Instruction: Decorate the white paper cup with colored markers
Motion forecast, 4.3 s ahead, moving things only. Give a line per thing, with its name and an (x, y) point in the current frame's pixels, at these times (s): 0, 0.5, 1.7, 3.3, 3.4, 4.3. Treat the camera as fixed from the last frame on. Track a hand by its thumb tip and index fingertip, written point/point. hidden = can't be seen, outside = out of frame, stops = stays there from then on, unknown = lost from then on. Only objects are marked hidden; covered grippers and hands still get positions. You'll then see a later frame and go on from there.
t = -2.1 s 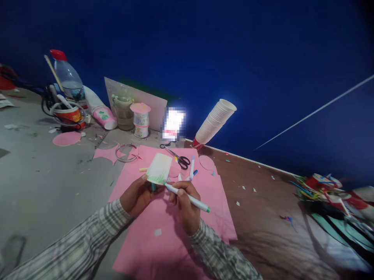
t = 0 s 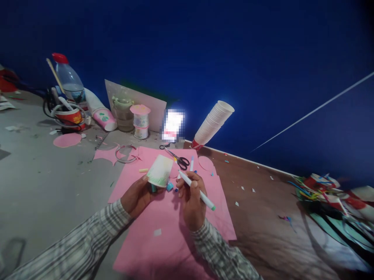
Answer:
white paper cup: (160, 171) (162, 175) (171, 190) stops
white marker with green ends: (197, 191) (198, 183) (192, 175) (194, 175) (196, 173) (190, 182)
left hand: (148, 176)/(158, 171) (151, 177)/(162, 170) (160, 201)/(171, 190) (165, 206)/(171, 190) (164, 204)/(168, 187) unknown
right hand: (194, 182)/(186, 175) (192, 174)/(193, 163) (186, 184)/(186, 167) (189, 179)/(188, 164) (192, 177)/(190, 162) (178, 181)/(181, 166)

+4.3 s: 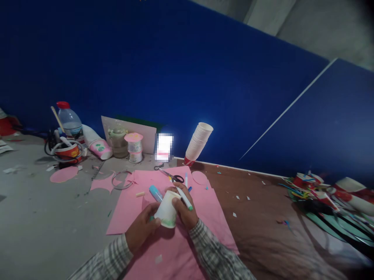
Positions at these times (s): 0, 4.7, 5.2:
white marker with green ends: (185, 199) (213, 188) (200, 189)
white marker with yellow ends: (172, 183) (187, 182) (182, 187)
yellow marker cap: (170, 179) (172, 181) (171, 187)
right hand: (173, 200)/(175, 185) (204, 183)/(209, 175) (192, 185)/(194, 180)

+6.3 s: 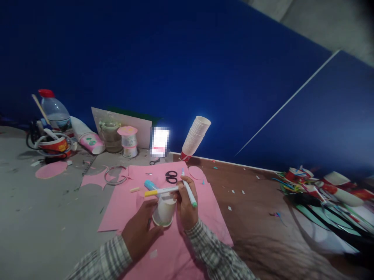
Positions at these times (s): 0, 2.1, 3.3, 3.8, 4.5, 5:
white marker with green ends: (190, 194) (188, 196) (168, 223) (194, 184) (175, 193) (175, 202)
green marker cap: hidden (140, 200) (147, 215) (181, 167) (169, 176) (161, 186)
yellow marker cap: (151, 194) (157, 193) (157, 193) (157, 193) (157, 187) (153, 197)
left hand: (163, 229)/(161, 201) (138, 200)/(145, 192) (145, 212)/(149, 217) (145, 203)/(149, 201) (148, 208)/(151, 201) (148, 209)/(152, 194)
right hand: (181, 184)/(181, 178) (185, 186)/(176, 186) (154, 223)/(149, 225) (186, 182)/(181, 174) (171, 190)/(166, 187) (168, 201)/(162, 200)

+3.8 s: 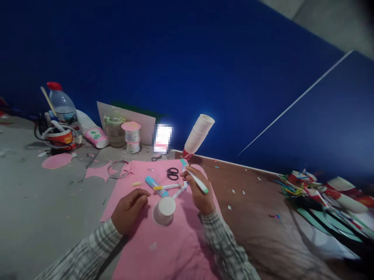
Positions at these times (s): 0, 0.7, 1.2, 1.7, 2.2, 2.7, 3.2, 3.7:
white marker with green ends: (196, 179) (176, 188) (176, 195) (185, 180) (170, 181) stops
white marker with yellow ends: (168, 187) (165, 182) (163, 192) (158, 183) (160, 185) (175, 212) (257, 198) (175, 209)
green marker cap: (183, 163) (171, 172) (163, 180) (179, 167) (170, 173) stops
yellow marker cap: (158, 188) (158, 182) (154, 190) (140, 188) (143, 191) (151, 212) (128, 200) hidden
left hand: (146, 197)/(150, 195) (149, 202)/(152, 195) (149, 203)/(153, 188) (138, 191)/(143, 186) (138, 189)/(144, 187) (153, 216)/(160, 212) (131, 197)/(127, 213) (146, 202)/(142, 206)
right hand: (188, 178)/(182, 170) (172, 186)/(167, 183) (169, 195)/(163, 195) (180, 178)/(177, 172) (175, 185)/(169, 175) (159, 218)/(151, 212) (243, 198)/(205, 199) (163, 226)/(159, 201)

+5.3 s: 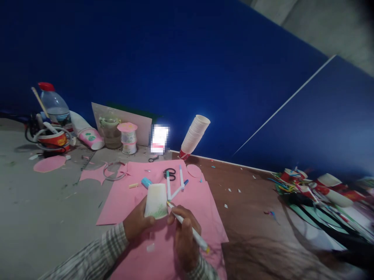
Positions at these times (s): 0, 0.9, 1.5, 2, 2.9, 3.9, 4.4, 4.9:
white paper cup: (157, 201) (154, 196) stops
white marker with yellow ends: hidden (182, 208) (176, 209) (175, 208) (174, 207) (174, 206) (174, 207) (175, 209)
left hand: (156, 221)/(166, 203) (159, 214)/(159, 196) (159, 210)/(154, 192) (159, 209)/(154, 193) stops

